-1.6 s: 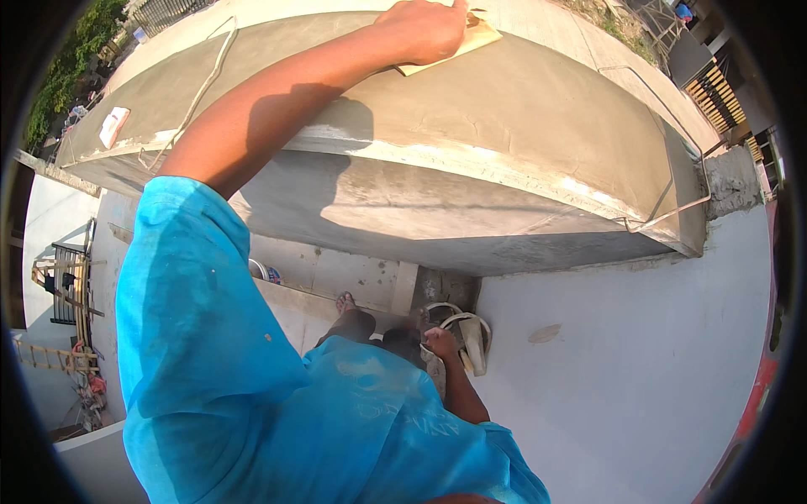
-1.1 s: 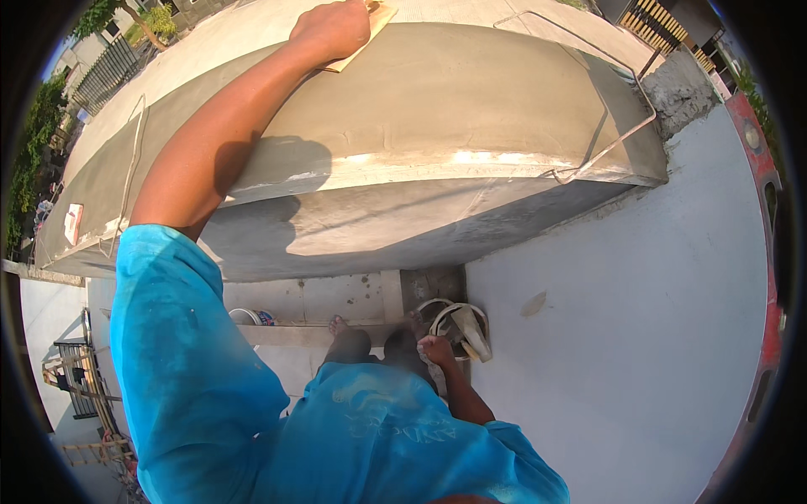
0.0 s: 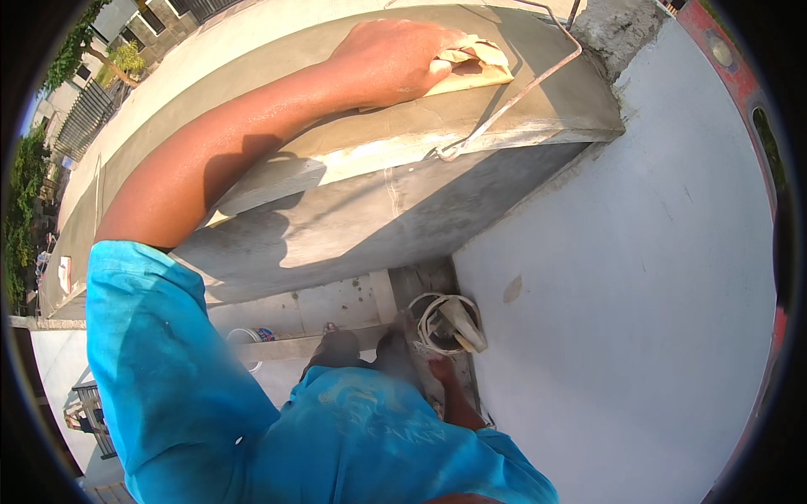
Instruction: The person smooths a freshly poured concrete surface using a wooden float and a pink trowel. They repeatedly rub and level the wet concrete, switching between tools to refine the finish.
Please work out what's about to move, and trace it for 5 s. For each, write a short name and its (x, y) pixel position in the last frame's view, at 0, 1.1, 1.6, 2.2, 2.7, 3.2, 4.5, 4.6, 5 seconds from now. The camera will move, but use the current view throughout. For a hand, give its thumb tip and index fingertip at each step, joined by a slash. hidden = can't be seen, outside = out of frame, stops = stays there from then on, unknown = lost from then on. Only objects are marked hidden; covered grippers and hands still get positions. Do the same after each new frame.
paper-wrapped wooden float: (464, 73) (355, 58) (124, 273) (142, 363) (146, 122) (158, 122) (102, 176) (99, 228) (95, 253)
bent metal rod clamp: (98, 189) (98, 189) (98, 189) (98, 189) (103, 203) (48, 256) (50, 267) stops
left hand: (424, 63)/(436, 38) (313, 65)/(315, 50) (110, 267)/(111, 249) (142, 345)/(122, 313) (104, 289)/(97, 286) (79, 292)/(76, 282) (121, 319)/(122, 322) (134, 319)/(133, 321) (147, 320)/(147, 318)
right hand: (427, 360)/(427, 359) (440, 338)/(439, 339) (398, 322)/(394, 317) (139, 343)/(135, 326) (142, 120)/(145, 88) (141, 134)/(179, 106) (97, 184)/(114, 171) (94, 228)/(113, 208) (92, 247)/(107, 227)

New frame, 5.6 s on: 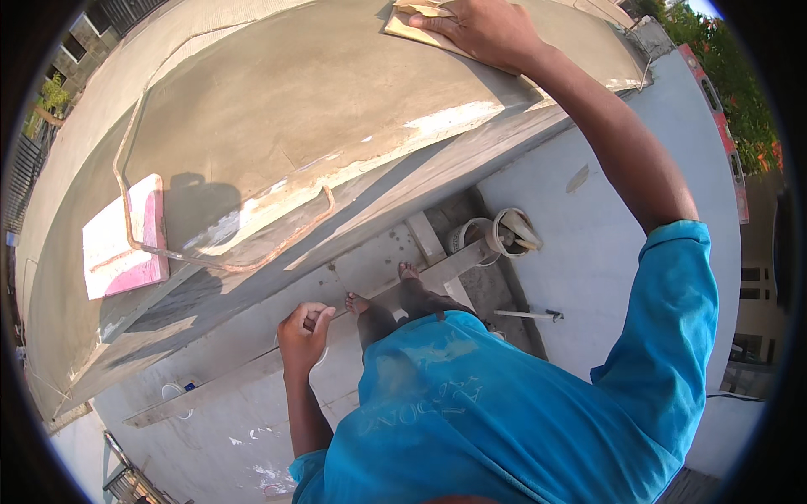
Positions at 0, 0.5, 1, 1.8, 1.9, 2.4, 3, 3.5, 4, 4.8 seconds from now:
paper-wrapped wooden float: (426, 28) (277, 64) outside (210, 86) outside (187, 154) (224, 173) (341, 24) (418, 12) (442, 56)
left hand: (334, 310)/(325, 306) (339, 289)/(331, 285) (322, 300)/(317, 299) (320, 300)/(313, 295) (308, 325)/(302, 321) (293, 299)/(286, 299) (309, 296)/(306, 296) (309, 303)/(301, 302) (295, 316)/(289, 314) (326, 304)/(320, 302)
right hand: (382, 38)/(407, 42) (283, 73)/(318, 50) outside/(405, 10) (222, 71)/(259, 53) outside/(397, 7) (230, 93)/(265, 77) (256, 145)/(304, 130) (344, 32)/(368, 14) (427, 19)/(446, 16) (468, 42)/(479, 34)

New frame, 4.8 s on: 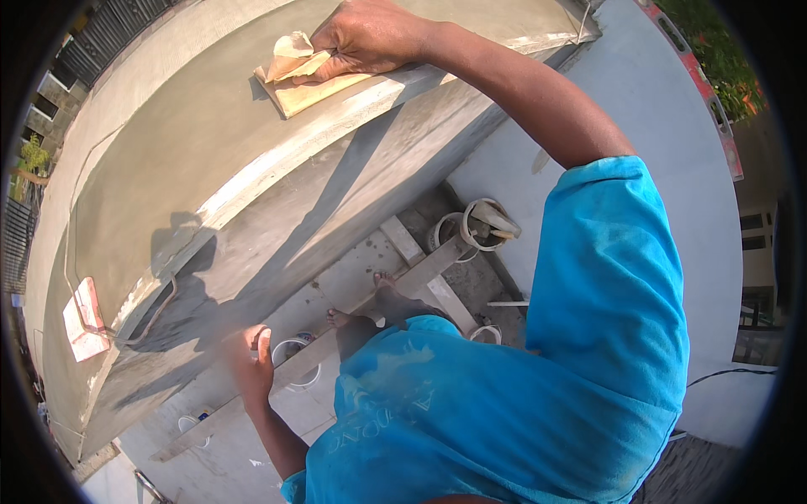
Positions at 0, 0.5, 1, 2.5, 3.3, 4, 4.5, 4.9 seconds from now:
paper-wrapped wooden float: (309, 81) (358, 50) (437, 20) (304, 113) (373, 232) (186, 399) stops
pink trowel: (86, 320) (86, 320) (86, 320) (86, 320) (86, 320) (86, 320) (93, 285) (90, 299)
bent metal rod clamp: (67, 252) (67, 252) (67, 252) (107, 109) (243, 100) stops
left hand: (262, 336)/(259, 334) (277, 333)/(274, 332) (193, 355)/(200, 346) (181, 265)/(165, 270) (254, 322)/(228, 298) (187, 408)/(173, 380) (181, 405)/(174, 384) (180, 407)/(174, 384)
right hand: (328, 56)/(352, 39) (360, 58)/(354, 33) (408, 32)/(429, 27) (283, 110)/(279, 78) (371, 256)/(346, 233) (209, 366)/(189, 351) (119, 298)/(92, 262) (95, 295)/(73, 271)

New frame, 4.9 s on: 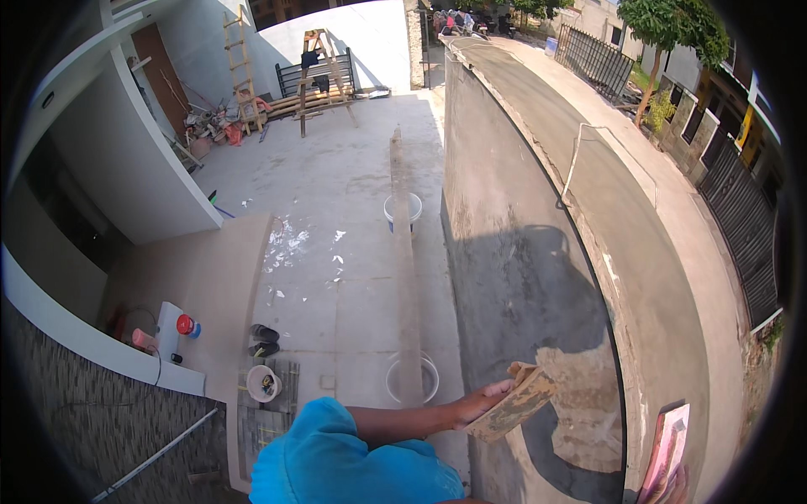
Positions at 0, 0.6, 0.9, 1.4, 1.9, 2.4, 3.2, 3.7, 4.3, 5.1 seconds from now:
paper-wrapped wooden float: (512, 403) (528, 361) (668, 406) (683, 426) (687, 405) (700, 450) hidden outside (663, 373) outside
pink trowel: (666, 451) hidden outside outside outside outside outside outside outside outside
left hand: (513, 394)/(529, 386) (526, 341)/(545, 334) (677, 390)/(684, 367) (690, 411)/(702, 386) (694, 410)/(704, 392) (703, 452)/(710, 437) unknown

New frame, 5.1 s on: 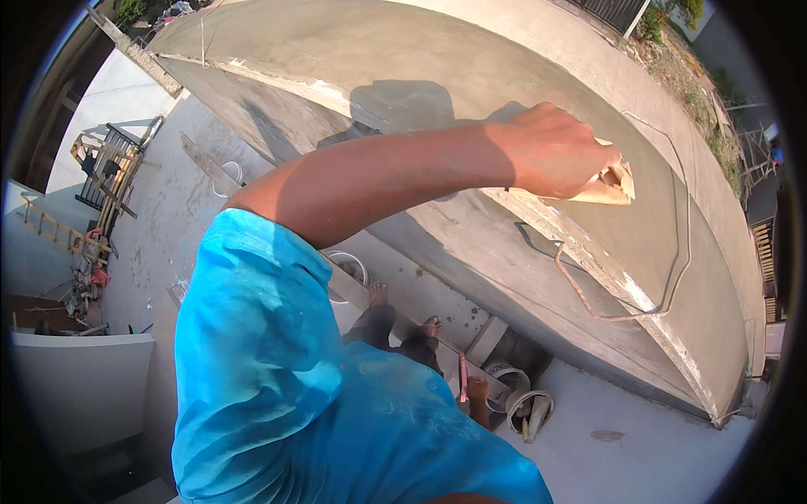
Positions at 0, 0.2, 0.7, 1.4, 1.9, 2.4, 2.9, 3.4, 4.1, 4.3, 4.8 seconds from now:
paper-wrapped wooden float: (600, 184) (425, 55) (429, 37) (634, 186) (619, 230) (602, 216) (521, 112) (204, 163) (194, 326) (175, 308) (157, 169)
pink trowel: (463, 377) (476, 361) (456, 379) (460, 374) (458, 373) (460, 361) (457, 335) (332, 156) (364, 139) (343, 132) (273, 138)
left hand: (590, 179)/(589, 161) (436, 56)/(433, 38) (451, 37)/(451, 21) (616, 170)/(631, 153) (601, 195)/(611, 171) (579, 206)/(589, 182) (483, 87)/(489, 73) (198, 156)/(198, 151) (185, 314)/(188, 316) (168, 301)/(172, 303) (152, 163)/(154, 163)
right hand: (470, 375)/(470, 378) (481, 365)/(481, 366) (459, 383)/(461, 383) (460, 377)/(464, 378) (465, 373)/(466, 374) (467, 361)/(469, 363) (463, 339)/(467, 335) (351, 181)/(342, 145) (356, 159)/(376, 131) (333, 156)/(352, 132) (278, 149)/(273, 126)

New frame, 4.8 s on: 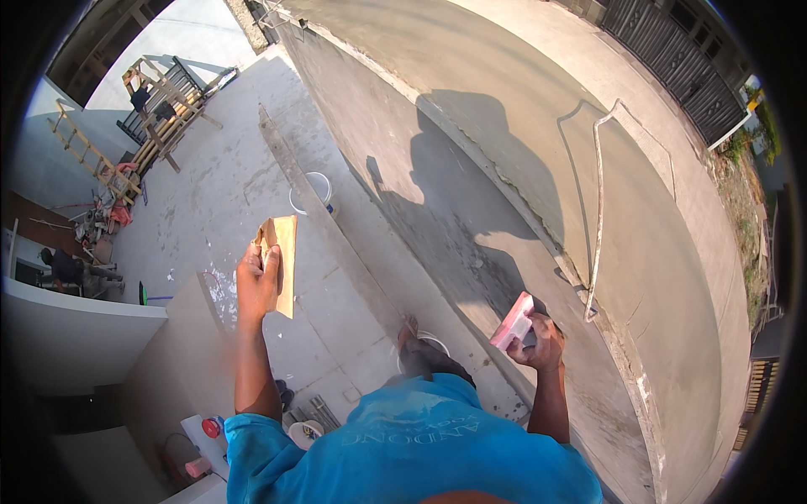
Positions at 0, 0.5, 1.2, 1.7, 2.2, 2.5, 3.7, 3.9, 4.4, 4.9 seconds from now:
paper-wrapped wooden float: (280, 262) (246, 266) (204, 213) (201, 191) (205, 112) (194, 142) outside outside outside outside
pink trowel: (513, 323) (529, 313) (402, 173) (408, 176) (330, 99) (348, 90) (250, 35) (253, 32) (257, 20) (307, 139)
bent metal rod clamp: hidden hidden hidden hidden outside outside outside outside outside (466, 24)
left hand: (270, 249)/(270, 241) (239, 256)/(243, 250) (198, 204)/(203, 203) (194, 186)/(200, 183) (200, 109)/(205, 109) (188, 140)/(194, 139) outside outside outside outside
right hand: (512, 338)/(524, 313) (520, 330)/(541, 311) (408, 183)/(405, 158) (405, 191)/(412, 170) (332, 109)/(337, 93) (345, 97)/(360, 85) (256, 41)/(259, 28) (258, 37)/(261, 25) (256, 29)/(262, 18) (301, 146)/(313, 141)

